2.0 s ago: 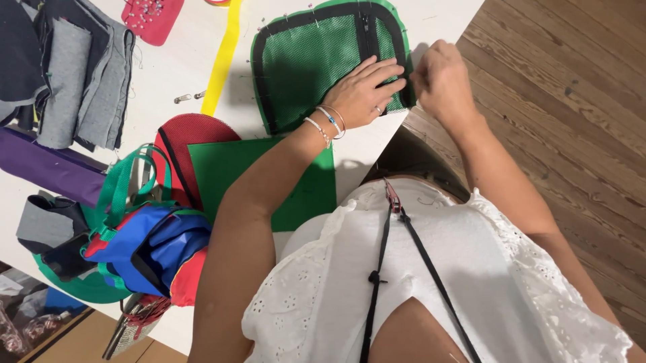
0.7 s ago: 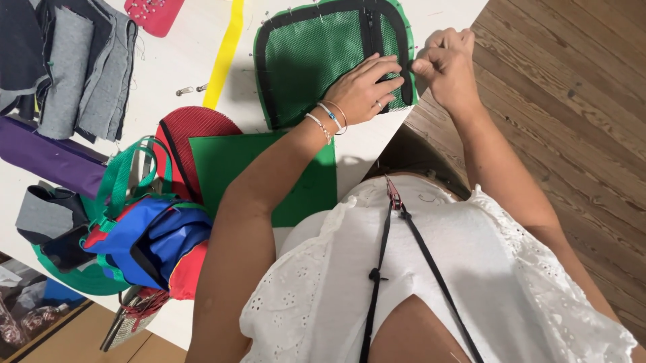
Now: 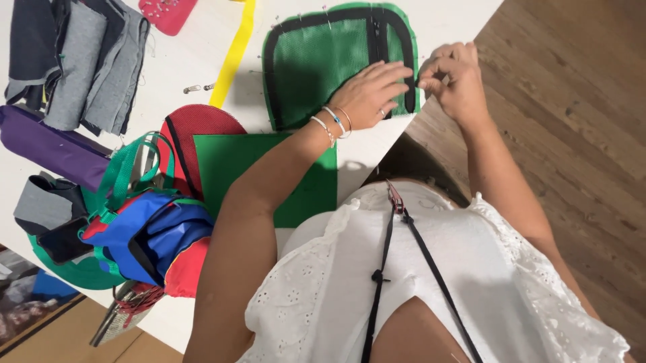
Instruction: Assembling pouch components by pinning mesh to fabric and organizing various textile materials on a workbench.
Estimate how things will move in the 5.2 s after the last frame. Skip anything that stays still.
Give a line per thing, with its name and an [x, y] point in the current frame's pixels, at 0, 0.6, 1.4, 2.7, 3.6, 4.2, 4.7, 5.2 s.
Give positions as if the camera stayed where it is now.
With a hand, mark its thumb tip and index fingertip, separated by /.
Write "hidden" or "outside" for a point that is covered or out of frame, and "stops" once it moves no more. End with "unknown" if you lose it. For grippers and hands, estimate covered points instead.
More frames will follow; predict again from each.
green pouch panel with mesh and zipper: [338, 65] [340, 74] [340, 74] [325, 49] stops
left hand: [392, 103]/[407, 90] [190, 31]/[181, 12] [240, 33]/[252, 40] [378, 86]/[398, 86] [367, 88]/[396, 82] stops
right hand: [411, 81]/[422, 81] [480, 94]/[482, 93] [455, 118]/[455, 118] [427, 68]/[425, 72] [423, 67]/[424, 68] [421, 68]/[424, 67] [423, 63]/[428, 68] [418, 66]/[416, 73]

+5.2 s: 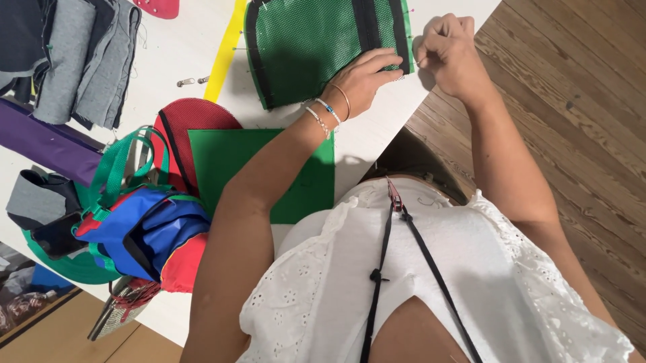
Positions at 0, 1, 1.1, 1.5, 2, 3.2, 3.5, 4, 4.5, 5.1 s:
green pouch panel with mesh and zipper: [328, 40] [328, 38] [327, 39] [327, 37] [360, 47] [369, 62] [373, 66] [364, 65] stops
plain green fabric piece: [262, 176] [262, 176] [262, 176] [262, 176] [262, 176] [262, 176] [262, 176] [262, 176] [264, 168] [247, 159]
left hand: [367, 77]/[399, 73] [368, 79]/[402, 74] [369, 79]/[402, 75] [367, 90]/[382, 77] [323, 125]/[309, 78] [292, 65]/[278, 40] [297, 84]/[301, 62] [358, 150]/[365, 114] [295, 139]/[265, 119] [328, 118]/[339, 105]
right hand: [422, 55]/[419, 63] [413, 54]/[419, 62] [414, 54]/[418, 63] [409, 91]/[403, 58] [446, 72]/[433, 78] [419, 104]/[415, 62] [403, 109]/[401, 69] [374, 159]/[364, 108] [413, 113]/[407, 102] [394, 119]/[387, 113]

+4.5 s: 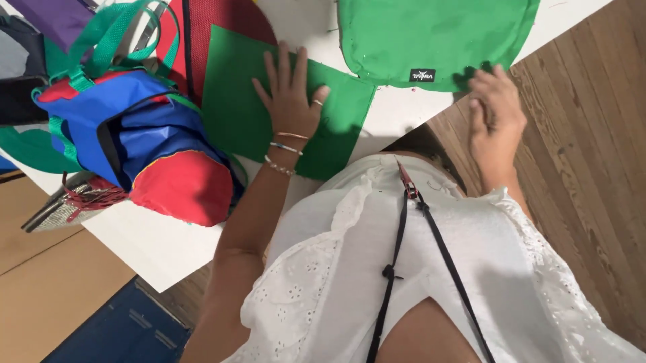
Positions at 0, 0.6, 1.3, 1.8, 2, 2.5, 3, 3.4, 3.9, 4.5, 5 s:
green pouch panel with mesh and zipper: [432, 28] [435, 29] [449, 17] [451, 21] [451, 31] [411, 1] outside outside outside outside outside
plain green fabric piece: [285, 103] [270, 85] stops
small green-handled thread snips: hidden hidden hidden hidden hidden hidden hidden outside outside [447, 44] [447, 43]
small black logo label: [422, 75] [424, 74] [425, 69] [413, 71] [403, 62] [362, 35] [348, 21] [359, 8] outside outside [423, 1]
left hand: [327, 83]/[302, 48] [376, 71]/[395, 60] [404, 64]/[423, 64] [393, 73]/[400, 69] [389, 59]/[396, 57] [364, 45]/[341, 45] [340, 19]/[328, 29] [359, 10]/outside outside outside [420, 9]/[413, 2]
right hand: [472, 95]/[470, 82] [444, 97]/[441, 87] [442, 100]/[439, 88] [421, 101]/[425, 78] [402, 104]/[408, 69] [515, 30]/[507, 25] outside outside outside [452, 49]/[446, 46] [452, 48]/[447, 41]

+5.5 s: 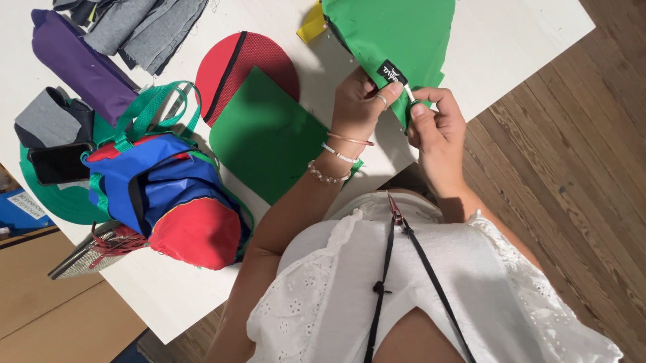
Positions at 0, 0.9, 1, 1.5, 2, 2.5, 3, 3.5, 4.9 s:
green pouch panel with mesh and zipper: [396, 38] [407, 44] [408, 47] [418, 61] [423, 69] [420, 63] [432, 60] [432, 63] [418, 53]
small green-handled thread snips: [414, 100] [420, 105] [421, 106] [418, 114] [423, 107] [416, 117] [422, 120] stops
small black logo label: [392, 75] [398, 84] [400, 85] [399, 88] [407, 98] [401, 102] [407, 107] stops
left hand: [399, 84]/[391, 79] [403, 96]/[398, 90] [404, 97]/[400, 88] [403, 98]/[397, 95] [415, 109]/[408, 104] [404, 99]/[399, 96] [412, 108]/[408, 104] [409, 100]/[407, 101] [409, 100]/[409, 102]
right hand: [418, 105]/[413, 99] [424, 109]/[424, 108] [425, 112]/[425, 110] [423, 117]/[421, 112] [427, 111]/[430, 103] [421, 119]/[424, 114] [428, 119]/[432, 112] [431, 120]/[428, 112] [419, 124]/[423, 106]

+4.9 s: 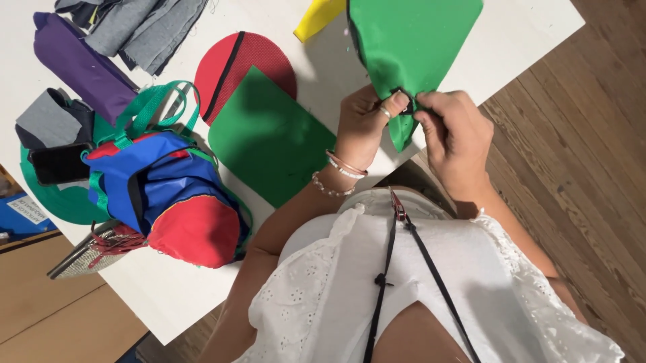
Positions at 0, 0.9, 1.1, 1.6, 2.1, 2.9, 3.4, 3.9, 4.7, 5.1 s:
green pouch panel with mesh and zipper: [412, 45] [430, 50] [431, 53] [441, 47] [439, 45] [434, 69] [433, 67] [441, 70] [452, 72] [464, 62]
small green-handled thread snips: [420, 108] [434, 113] [434, 116] [435, 114] [429, 117] [439, 131] [434, 125] [441, 127] [441, 127] [449, 133]
small black logo label: [404, 102] [414, 107] [412, 108] [418, 105] [414, 111] [424, 127] [419, 120] [428, 120] [421, 123] [422, 127]
left hand: [404, 92]/[404, 94] [416, 101]/[414, 99] [417, 104]/[416, 101] [424, 105]/[422, 99] [418, 105]/[415, 108] [426, 121]/[411, 124] [423, 113]/[409, 119] [432, 121]/[420, 123] [424, 119]/[414, 123] [423, 122]/[418, 123]
right hand: [414, 114]/[417, 96] [440, 120]/[439, 105] [439, 119]/[438, 106] [441, 119]/[441, 106] [429, 128]/[429, 111] [447, 133]/[446, 119] [441, 131]/[440, 117] [448, 134]/[451, 120] [432, 140]/[438, 125] [454, 142]/[451, 126]

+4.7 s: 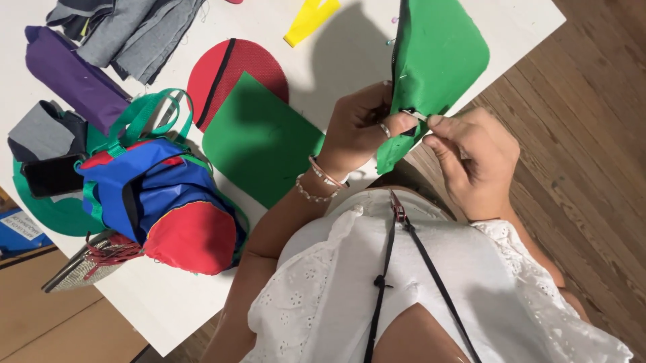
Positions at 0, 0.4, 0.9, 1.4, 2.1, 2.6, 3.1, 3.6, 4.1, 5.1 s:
green pouch panel with mesh and zipper: [436, 69] [448, 59] [445, 91] [458, 102] [388, 84] [391, 85] [387, 84] [375, 79] [378, 75] [388, 74]
small green-handled thread snips: [428, 123] [437, 129] [433, 127] [456, 116] [383, 98] [373, 114] [388, 98] [390, 98] [400, 85] [350, 92]
small black logo label: [409, 120] [410, 124] [414, 123] [419, 122] [355, 77] [349, 79] [346, 81] [338, 86] [338, 90] [346, 95]
left hand: [412, 116]/[402, 120] [410, 119]/[406, 120] [414, 122]/[404, 128] [422, 121]/[415, 125] [359, 68]/[358, 72] [346, 48]/[338, 66] [346, 55]/[329, 67] [337, 76]/[342, 80] [310, 93]/[336, 93] [326, 105]/[342, 99]
right hand: [420, 136]/[425, 121] [441, 137]/[438, 122] [441, 131]/[439, 123] [456, 122]/[455, 107] [390, 102]/[378, 85] [374, 112]/[363, 94] [393, 95]/[385, 87] [388, 93]/[382, 85] [398, 77]/[387, 73] [365, 91]/[361, 86]

